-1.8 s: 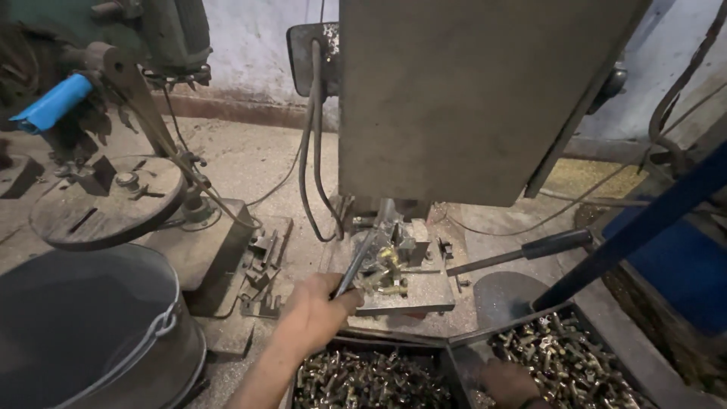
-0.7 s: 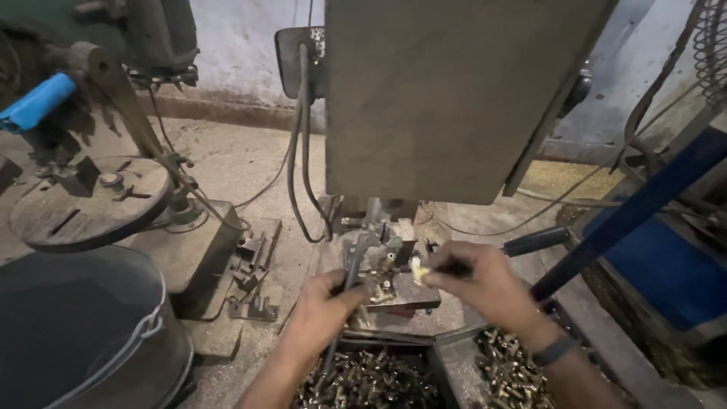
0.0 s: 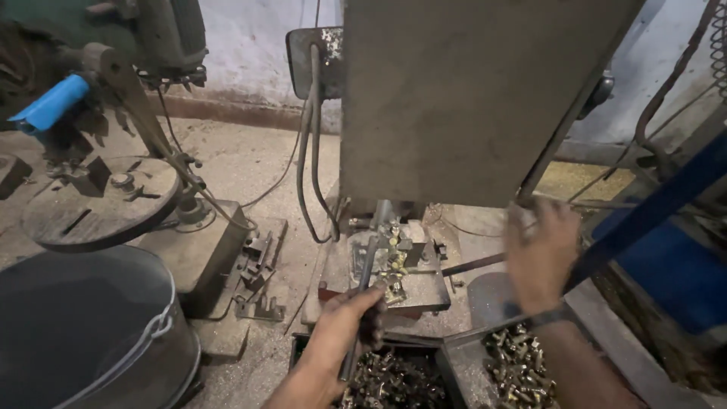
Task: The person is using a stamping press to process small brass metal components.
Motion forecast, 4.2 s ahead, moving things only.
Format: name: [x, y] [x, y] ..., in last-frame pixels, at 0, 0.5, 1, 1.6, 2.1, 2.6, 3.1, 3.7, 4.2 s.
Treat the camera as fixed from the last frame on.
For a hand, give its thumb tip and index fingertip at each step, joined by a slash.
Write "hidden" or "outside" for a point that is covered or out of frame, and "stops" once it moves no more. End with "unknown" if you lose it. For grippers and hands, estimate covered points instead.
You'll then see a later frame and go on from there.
steel clamp lever rod: [360, 301] [361, 300] [357, 300] [351, 299] [373, 302] [372, 303] [374, 299] [372, 300] [362, 286]
press lever with black grip: [500, 258] [500, 258] [500, 258] [500, 258] [500, 258] [500, 258] [518, 268] [518, 275] [519, 255]
handful of brass fittings: [394, 282] [394, 282] [391, 292] [391, 290] [401, 301] [399, 322] hidden hidden hidden
right hand: [502, 219]/[515, 202] [411, 287]/[422, 278] [390, 269]/[411, 280] [400, 264]/[414, 270] [410, 311]/[415, 297] [415, 319]/[404, 299] [517, 266]/[538, 248] [547, 261]/[556, 254] outside

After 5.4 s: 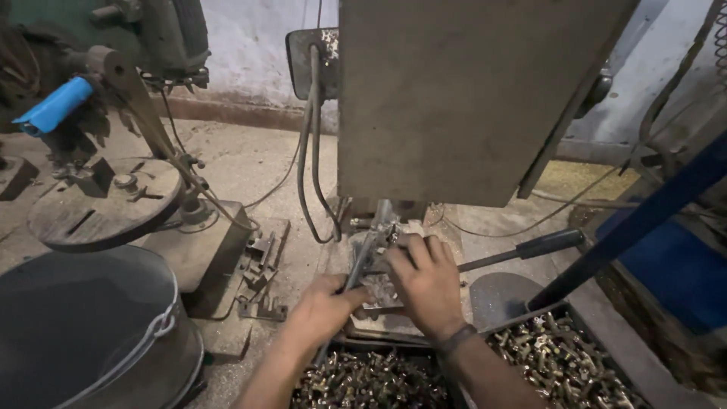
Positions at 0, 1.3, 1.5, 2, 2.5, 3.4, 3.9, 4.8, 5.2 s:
steel clamp lever rod: [349, 287] [376, 298] [376, 297] [373, 298] [350, 276] [353, 291] [374, 300] [373, 297] [352, 280]
press lever with black grip: [517, 252] [521, 268] [521, 277] [523, 271] [519, 251] [519, 251] [518, 266] [520, 256] [520, 256]
left hand: [364, 292]/[359, 302] [396, 290]/[395, 310] [394, 288]/[393, 308] [391, 289]/[393, 310] [358, 293]/[353, 292] [377, 307]/[373, 310] [390, 288]/[393, 310] [392, 293]/[394, 313] [361, 299]/[355, 296]
right hand: [394, 271]/[392, 256] [523, 258]/[543, 243] [522, 269]/[537, 258] [567, 257]/[570, 253] [481, 406]/[484, 405] [395, 252]/[403, 244] [539, 242]/[558, 227] [587, 270]/[575, 271] [498, 394]/[498, 384]

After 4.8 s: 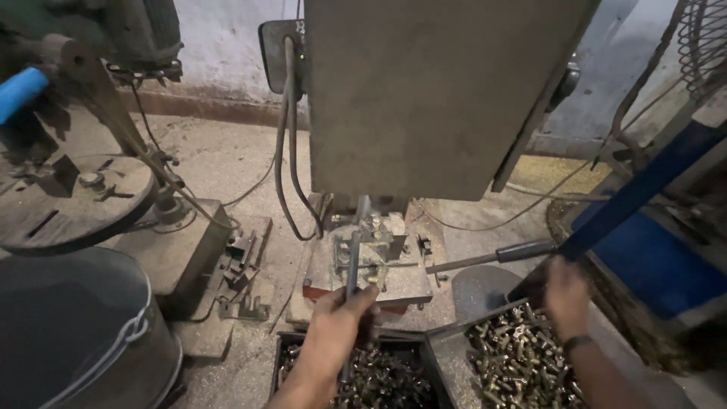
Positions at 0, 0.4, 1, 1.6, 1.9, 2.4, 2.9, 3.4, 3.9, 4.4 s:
steel clamp lever rod: [350, 295] [330, 279] [325, 282] [350, 305] [351, 301] [349, 300] [350, 297] [328, 283] stops
press lever with black grip: [496, 254] [496, 254] [496, 254] [496, 254] [491, 252] [495, 280] [493, 252] stops
small brass fitting: hidden hidden hidden hidden hidden hidden hidden hidden [433, 315] [371, 236]
left hand: [369, 290]/[372, 310] [339, 297]/[333, 295] [340, 297]/[336, 297] [375, 311]/[381, 320] [367, 289]/[377, 314] [367, 286]/[374, 305] [369, 288]/[375, 310] [339, 298]/[333, 299] stops
right hand: [560, 261]/[549, 263] [479, 385]/[480, 376] [383, 273]/[384, 267] [381, 260]/[389, 252] [510, 229]/[535, 209] [518, 286]/[512, 263] [560, 260]/[550, 265] [476, 374]/[479, 371] [443, 335]/[441, 322] [371, 261]/[385, 258]

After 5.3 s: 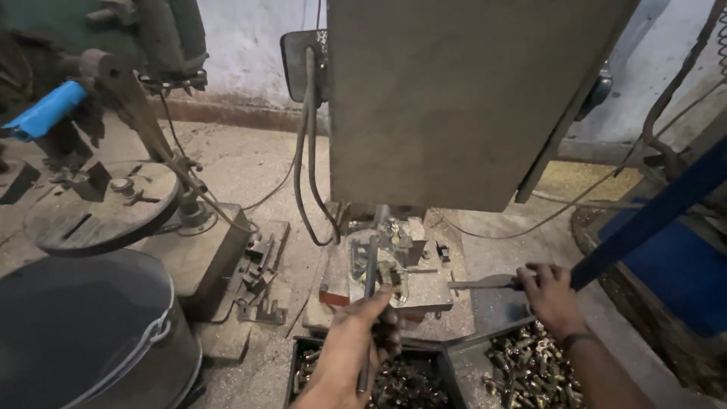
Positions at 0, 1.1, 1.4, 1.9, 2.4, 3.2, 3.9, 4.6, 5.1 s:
steel clamp lever rod: [368, 302] [340, 281] [346, 280] [354, 300] [346, 288] [369, 309] [370, 305] [358, 296] [341, 281]
press lever with black grip: [516, 282] [516, 256] [516, 256] [516, 256] [516, 256] [516, 256] [518, 288] [515, 256] [515, 256]
small brass fitting: hidden hidden hidden [472, 306] [392, 244] [390, 297] stops
left hand: [386, 292]/[392, 314] [348, 301]/[341, 297] [359, 298]/[354, 282] [386, 291]/[390, 293] [356, 301]/[351, 291] [389, 303]/[397, 315] [386, 292]/[391, 313] [371, 301]/[364, 312] [354, 299]/[349, 300]
right hand: [525, 280]/[528, 265] outside [479, 355]/[470, 349] [468, 322]/[469, 315] [393, 260]/[396, 250] [419, 254]/[422, 244] [534, 278]/[547, 270] [501, 389]/[507, 369] [484, 345]/[490, 349]

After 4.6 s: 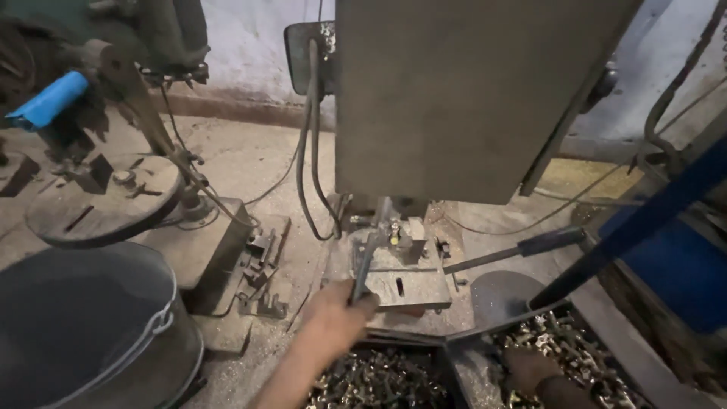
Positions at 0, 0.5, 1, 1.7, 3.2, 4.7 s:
steel clamp lever rod: [358, 290] [340, 275] [343, 279] [368, 299] [342, 279] [366, 301]
press lever with black grip: [518, 250] [518, 250] [518, 250] [515, 265] [514, 251] [516, 271]
small brass fitting: hidden [476, 352] [392, 244] [393, 233] hidden hidden
small brass fitting: hidden hidden hidden hidden [476, 390] [394, 234]
left hand: [370, 295]/[363, 306] [353, 293]/[348, 294] [356, 294]/[352, 292] [382, 287]/[389, 307] [351, 301]/[344, 303] [382, 290]/[388, 309]
right hand: [499, 381]/[504, 362] [483, 338]/[489, 343] [395, 262]/[394, 250] [544, 247]/[555, 237] [476, 388]/[476, 375] [544, 256]/[557, 251]

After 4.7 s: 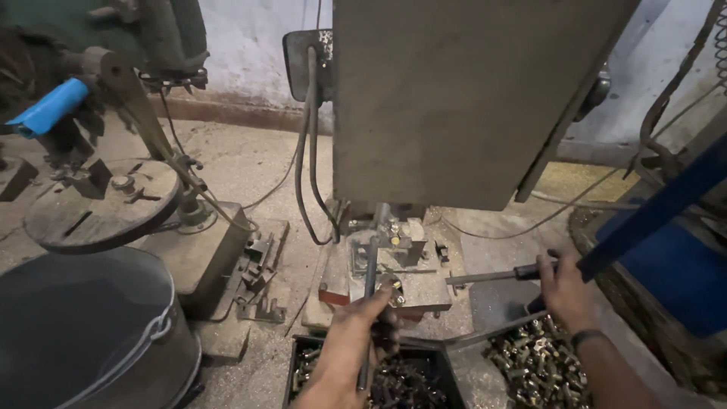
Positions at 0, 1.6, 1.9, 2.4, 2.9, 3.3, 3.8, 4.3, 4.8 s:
steel clamp lever rod: [368, 301] [342, 284] [343, 280] [347, 282] [369, 304] [367, 300] [368, 300] [346, 279] [340, 284]
press lever with black grip: [516, 273] [513, 256] [513, 256] [513, 256] [515, 258] [516, 279] [514, 271] [514, 256] [514, 256]
small brass fitting: hidden hidden [470, 354] [391, 240] [393, 236] [393, 236] [393, 236] hidden hidden
left hand: [384, 290]/[389, 309] [352, 302]/[346, 305] [351, 299]/[347, 302] [356, 301]/[349, 305] [386, 298]/[391, 320] [383, 294]/[388, 314] [387, 294]/[389, 320] [353, 300]/[342, 300] [348, 302]/[339, 300]
right hand: [543, 258]/[556, 253] outside [480, 366]/[477, 356] [392, 266]/[386, 254] [533, 236]/[562, 215] [533, 284]/[524, 265] [572, 255]/[579, 254] [489, 395]/[493, 380] [488, 379]/[490, 383]

